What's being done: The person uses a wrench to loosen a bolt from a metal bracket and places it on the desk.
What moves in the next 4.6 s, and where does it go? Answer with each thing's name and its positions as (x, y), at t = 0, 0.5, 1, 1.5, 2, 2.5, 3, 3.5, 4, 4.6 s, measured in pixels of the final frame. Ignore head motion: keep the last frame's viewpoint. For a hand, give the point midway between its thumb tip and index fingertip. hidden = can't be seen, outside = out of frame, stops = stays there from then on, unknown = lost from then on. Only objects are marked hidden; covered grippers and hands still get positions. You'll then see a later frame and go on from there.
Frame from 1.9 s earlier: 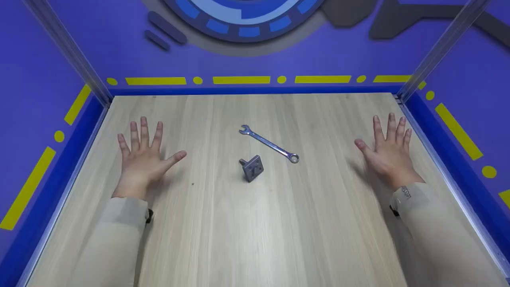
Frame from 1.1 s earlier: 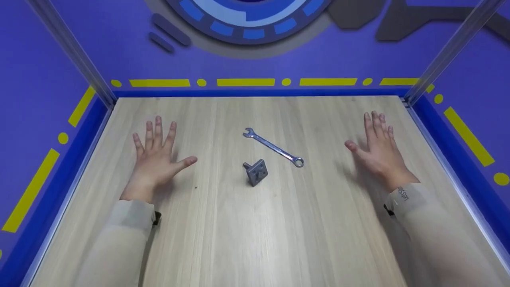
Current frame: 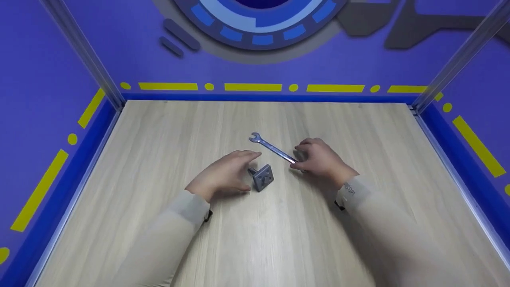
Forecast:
silver combination wrench: (279, 152) (279, 152) (280, 153) (284, 150) (288, 136) (276, 136) (271, 136) (265, 135) (264, 136) (286, 137)
square metal bracket: (263, 178) (263, 178) (264, 178) (253, 158) (244, 140) (241, 131) (239, 127) (234, 125) (233, 125) (256, 140)
steel hex bolt: (264, 179) (265, 178) (266, 179) (256, 157) (246, 139) (243, 129) (242, 123) (237, 121) (236, 122) (258, 138)
left hand: (257, 173) (264, 177) (267, 181) (258, 162) (247, 143) (244, 134) (243, 130) (239, 128) (239, 128) (260, 144)
right hand: (296, 161) (290, 164) (293, 163) (296, 159) (298, 146) (289, 146) (282, 146) (277, 147) (277, 147) (292, 142)

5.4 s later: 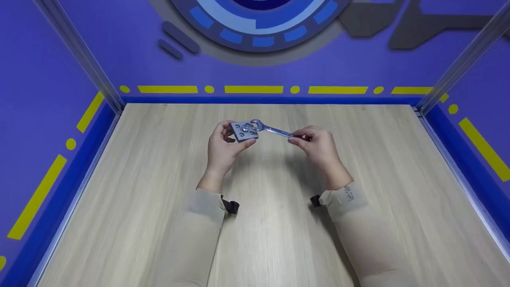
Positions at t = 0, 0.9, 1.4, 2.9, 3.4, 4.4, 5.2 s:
silver combination wrench: (283, 133) (269, 138) (269, 138) (274, 137) (267, 140) (288, 140) (291, 129)
square metal bracket: (245, 132) (237, 128) (237, 129) (239, 131) (236, 131) (257, 144) (247, 130)
steel hex bolt: (245, 128) (239, 125) (240, 126) (241, 128) (238, 128) (259, 142) (248, 126)
left hand: (248, 134) (242, 132) (244, 133) (243, 134) (241, 134) (263, 147) (251, 133)
right hand: (293, 141) (279, 148) (278, 148) (283, 145) (276, 150) (296, 145) (302, 138)

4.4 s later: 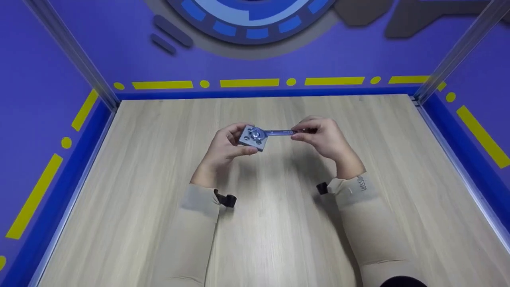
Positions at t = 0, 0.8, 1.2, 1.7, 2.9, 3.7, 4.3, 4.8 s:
silver combination wrench: (284, 132) (288, 121) (275, 129) (272, 132) (291, 135) (312, 115) (343, 114) (348, 121)
square metal bracket: (253, 138) (243, 124) (241, 123) (239, 124) (261, 146) (255, 133) (252, 130) (252, 130)
steel hex bolt: (256, 136) (244, 120) (243, 120) (242, 121) (263, 143) (255, 131) stops
left hand: (259, 141) (248, 127) (246, 125) (245, 126) (267, 147) (259, 136) (256, 134) (256, 133)
right hand: (293, 137) (298, 131) (286, 139) (282, 141) (298, 139) (320, 124) (351, 125) (357, 128)

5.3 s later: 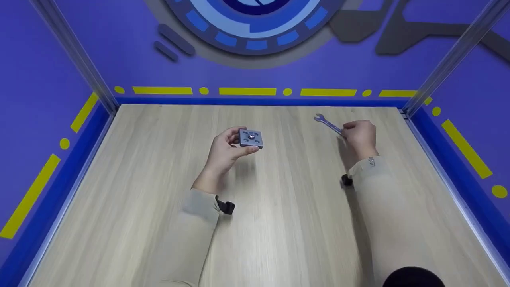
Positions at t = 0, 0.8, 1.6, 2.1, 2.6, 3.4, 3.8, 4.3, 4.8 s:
square metal bracket: (251, 139) (261, 138) (263, 141) (262, 141) (263, 140) (262, 143) stops
steel hex bolt: (252, 136) (263, 135) (264, 137) (265, 139) (265, 140) (267, 143) stops
left hand: (254, 140) (265, 138) (267, 144) (265, 143) (266, 143) (266, 145) (268, 146) stops
right hand: (343, 131) (278, 129) (267, 141) (268, 136) (269, 140) (267, 144) stops

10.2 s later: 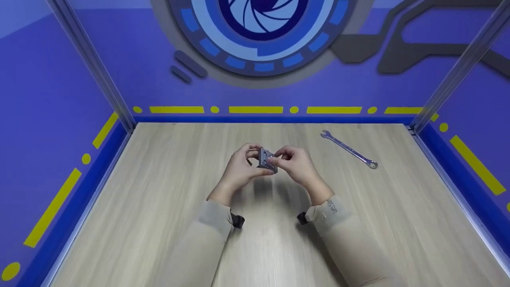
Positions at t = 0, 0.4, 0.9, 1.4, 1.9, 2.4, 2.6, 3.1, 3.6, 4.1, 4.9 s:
right hand: (273, 162) (274, 160) (274, 155) (280, 152) (279, 162) (280, 164) (279, 162) (280, 166) (280, 163) (282, 167) (281, 169)

